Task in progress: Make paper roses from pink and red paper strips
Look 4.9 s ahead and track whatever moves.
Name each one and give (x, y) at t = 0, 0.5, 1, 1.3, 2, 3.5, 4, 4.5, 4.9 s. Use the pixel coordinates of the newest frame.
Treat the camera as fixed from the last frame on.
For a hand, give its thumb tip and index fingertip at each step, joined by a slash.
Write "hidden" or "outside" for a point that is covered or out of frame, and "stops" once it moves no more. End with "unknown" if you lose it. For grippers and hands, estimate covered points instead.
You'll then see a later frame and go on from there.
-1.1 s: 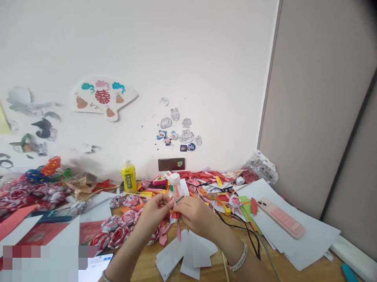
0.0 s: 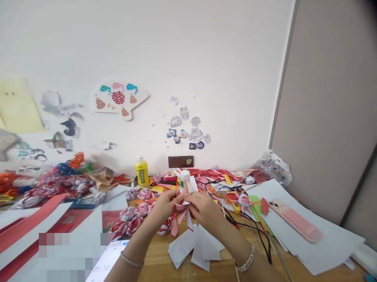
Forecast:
pink and red folded paper strip: (182, 208) (186, 216) (187, 242) (190, 244) (189, 245) (180, 223) stops
left hand: (188, 193)/(182, 202) (190, 203)/(190, 207) (190, 225)/(190, 222) (193, 227)/(193, 225) unknown
right hand: (190, 203)/(183, 205) (195, 212)/(185, 218) (192, 238)/(184, 240) (194, 241)/(188, 240) (194, 240)/(189, 239) (197, 229)/(191, 219) (193, 233)/(190, 217) (194, 233)/(187, 226) (197, 229)/(191, 222)

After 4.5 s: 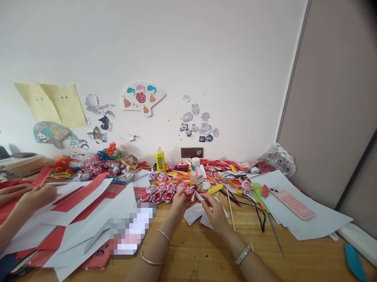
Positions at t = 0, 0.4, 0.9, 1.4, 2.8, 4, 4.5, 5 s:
pink and red folded paper strip: (192, 193) (192, 195) (195, 195) (197, 196) (202, 198) stops
left hand: (189, 187)/(192, 184) (188, 187)/(191, 185) (190, 187)/(192, 185) (193, 189)/(194, 187) (200, 196)/(199, 195) (197, 192)/(200, 190) (202, 198)/(201, 198) (204, 201)/(203, 200)
right hand: (203, 201)/(198, 196) (205, 199)/(200, 195) (207, 198)/(202, 193) (207, 198)/(203, 195) (205, 194)/(205, 194) stops

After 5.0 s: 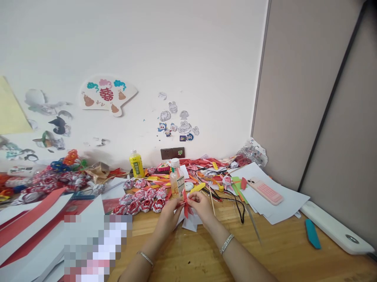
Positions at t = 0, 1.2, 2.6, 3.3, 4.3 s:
left hand: (185, 204)/(184, 203) (181, 199)/(181, 195) (186, 207)/(186, 207) (186, 209)/(179, 199) (183, 205)/(183, 205)

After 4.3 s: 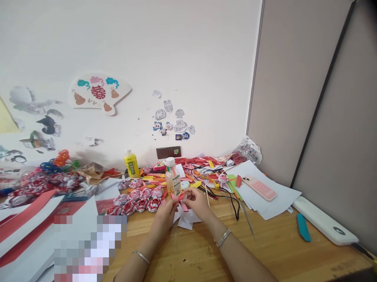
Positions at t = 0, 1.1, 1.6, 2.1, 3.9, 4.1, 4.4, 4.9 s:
pink and red folded paper strip: (180, 200) (176, 205) (179, 207) (183, 209) (179, 208) (174, 212) (179, 209) (176, 203)
right hand: (183, 200)/(183, 193) (180, 203)/(175, 206) outside outside (36, 273)/(30, 270) (167, 198)/(163, 201) (183, 198)/(185, 194) (177, 195)/(176, 192)

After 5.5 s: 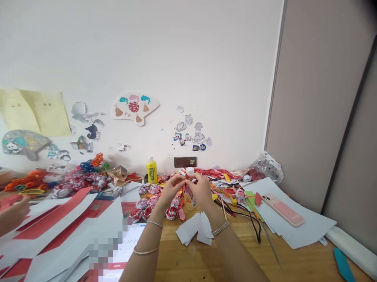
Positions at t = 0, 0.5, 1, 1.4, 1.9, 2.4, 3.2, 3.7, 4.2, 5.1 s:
left hand: (185, 180)/(186, 176) (184, 180)/(184, 175) (185, 179)/(187, 178) (186, 180)/(188, 179) (189, 182)/(187, 182) (189, 180)/(190, 180) (189, 181)/(189, 181) (189, 180)/(190, 179) (189, 183)/(184, 186) (186, 179)/(187, 178)

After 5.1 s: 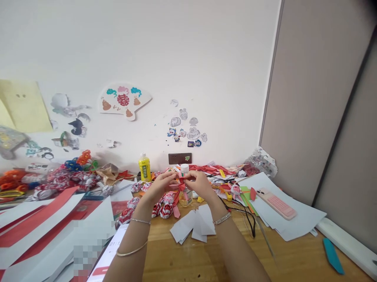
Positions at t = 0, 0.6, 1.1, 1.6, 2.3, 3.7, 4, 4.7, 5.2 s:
pink and red folded paper strip: (180, 186) (178, 187) (178, 187) (178, 186) (178, 188) (182, 178) (184, 178) (185, 178) (188, 176)
right hand: (186, 181)/(182, 183) (184, 183)/(178, 185) (184, 183)/(175, 184) (183, 182)/(174, 184) (183, 186)/(175, 186) (185, 178)/(181, 172) (190, 176)/(184, 173) (188, 173)/(187, 174) (191, 173)/(189, 175)

